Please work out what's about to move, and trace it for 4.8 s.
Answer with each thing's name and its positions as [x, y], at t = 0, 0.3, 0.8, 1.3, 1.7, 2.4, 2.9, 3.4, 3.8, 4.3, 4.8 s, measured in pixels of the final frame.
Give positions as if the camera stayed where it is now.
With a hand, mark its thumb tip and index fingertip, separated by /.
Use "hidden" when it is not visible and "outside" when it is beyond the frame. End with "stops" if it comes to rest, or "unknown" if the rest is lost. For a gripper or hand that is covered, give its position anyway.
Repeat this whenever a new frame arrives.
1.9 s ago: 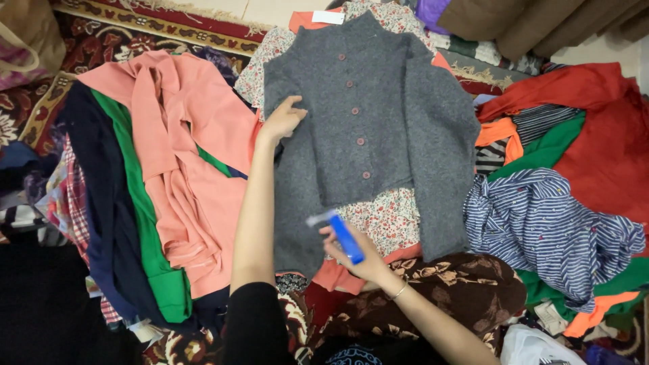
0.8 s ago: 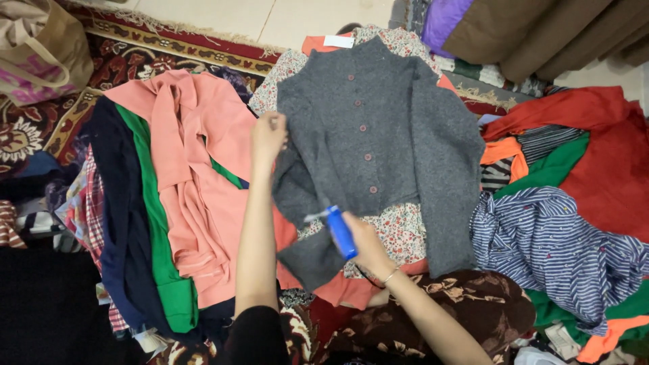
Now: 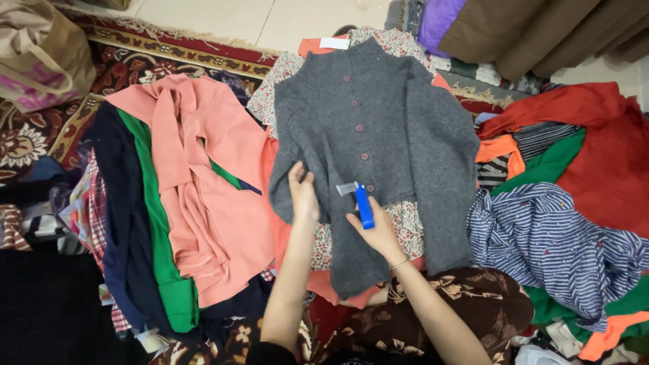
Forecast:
blue tagging gun: [364, 207] [366, 209] [384, 213] [378, 218] [383, 223] [387, 231] [490, 239] [640, 327] outside [643, 336] [618, 307]
left hand: [310, 173]/[299, 163] [312, 160]/[320, 163] [285, 134]/[270, 130] [299, 168]/[285, 169] [337, 216]/[321, 218] [353, 222]/[339, 202] [374, 223]/[358, 200] [515, 252]/[516, 225] [579, 274]/[584, 252] [573, 232]/[611, 210] [539, 228]/[543, 217]
right hand: [347, 218]/[358, 211] [350, 222]/[360, 216] [360, 223]/[368, 216] [358, 233]/[367, 224] [365, 234]/[371, 228] [365, 237]/[373, 224] [478, 229]/[475, 226] [645, 310]/[630, 303] [646, 329]/[638, 328] [609, 321]/[629, 316] [608, 301]/[646, 295]

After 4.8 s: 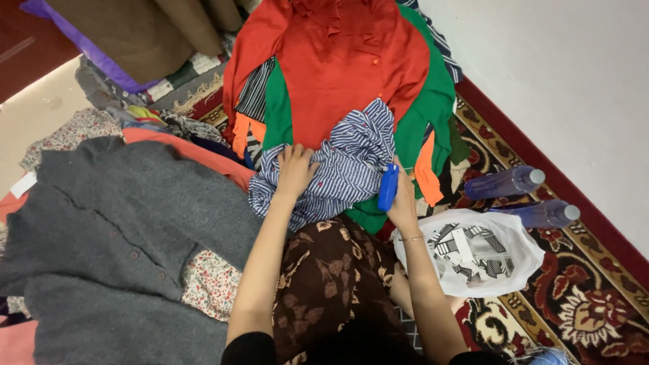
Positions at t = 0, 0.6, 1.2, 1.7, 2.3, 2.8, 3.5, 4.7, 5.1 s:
blue tagging gun: [388, 187] [383, 204] [406, 202] [346, 201] [430, 206] [367, 244] [395, 223] [394, 219] [438, 180]
blue and white striped shirt: [333, 170] [329, 183] [294, 194] [294, 202] [324, 204] [317, 208] [327, 203] [333, 202] [344, 189]
left hand: [317, 166]/[312, 155] [289, 175]/[287, 175] [199, 194]/[206, 189] [209, 212]/[213, 210] [235, 193]/[237, 188] [231, 196]/[234, 192] [272, 165]/[265, 161] [278, 183]/[273, 175] [281, 173]/[276, 161]
right hand: [381, 187]/[393, 161] [377, 218]/[382, 203] [390, 211]/[405, 200] [361, 212]/[354, 181] [402, 214]/[414, 201] [353, 243]/[360, 229] [383, 220]/[399, 214] [380, 215]/[386, 213] [422, 168]/[430, 167]

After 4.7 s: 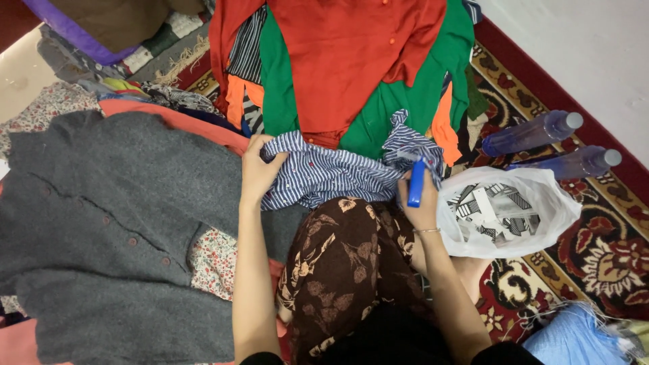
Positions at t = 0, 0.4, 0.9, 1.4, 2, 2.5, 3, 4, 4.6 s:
blue tagging gun: [416, 184] [474, 131] [412, 97] [369, 122] [463, 137] [602, 240] [526, 230] [500, 218] [512, 226]
blue and white striped shirt: [343, 172] [356, 155] [350, 146] [347, 154] [345, 149] stops
left hand: [286, 153]/[279, 144] [291, 138]/[283, 124] [294, 113]/[275, 95] [336, 148]/[318, 105] [346, 140]/[328, 108] [449, 172]/[457, 148] [457, 232]/[470, 227] [463, 230]/[468, 224] [461, 184]/[454, 191]
right hand: [400, 181]/[407, 177] [453, 119]/[464, 118] [401, 97]/[415, 83] [367, 132]/[375, 111] [450, 126]/[444, 121] [633, 238]/[585, 217] [513, 216]/[513, 212] [478, 221]/[487, 220] [512, 215]/[482, 203]

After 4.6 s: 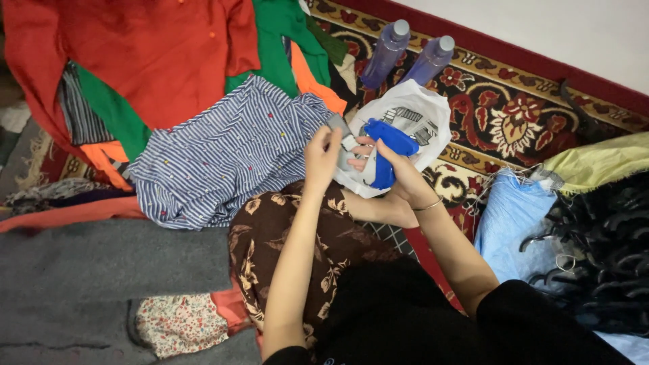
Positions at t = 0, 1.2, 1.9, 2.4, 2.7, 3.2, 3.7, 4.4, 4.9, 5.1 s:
blue tagging gun: [386, 147] [338, 161] [341, 159] [337, 161] [337, 159] [299, 148] [255, 107] [259, 116] [286, 142] [298, 164]
black and white patterned tag: [338, 126] [296, 147] [302, 151] [305, 156] [304, 156] [268, 139] [233, 123] [238, 129] [262, 153] [274, 178]
left hand: [337, 132]/[338, 141] [298, 157]/[294, 150] [300, 158]/[301, 153] [307, 164]/[302, 147] [305, 163]/[305, 152] [265, 146]/[271, 145] [185, 101]/[181, 93] [229, 112]/[221, 110] [234, 136]/[232, 128] [241, 165]/[237, 155]
right hand: [377, 139]/[358, 140] [338, 168]/[320, 161] [333, 163]/[330, 155] [337, 177]/[327, 151] [322, 171]/[324, 150] [294, 148]/[280, 151] [244, 112]/[235, 116] [248, 122]/[243, 124] [268, 155]/[260, 148] [283, 181]/[272, 170]

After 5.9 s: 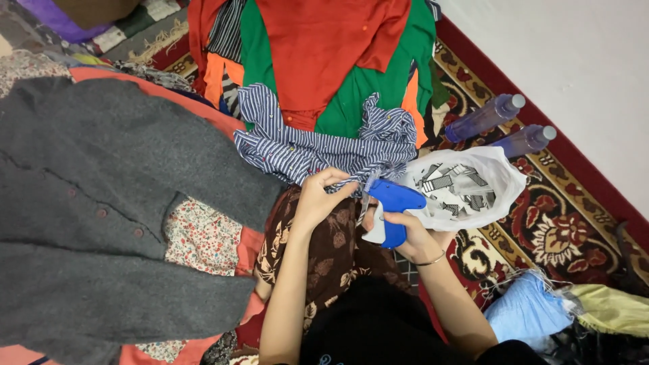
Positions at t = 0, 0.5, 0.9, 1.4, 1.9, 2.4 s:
blue tagging gun: [392, 206] [391, 205] [389, 207] [388, 207] [387, 205] [378, 213]
right hand: [376, 212]/[368, 201] [375, 211]/[366, 200] [372, 212]/[363, 203] [373, 213]/[362, 200] [368, 211]/[361, 208] [355, 222]/[360, 195]

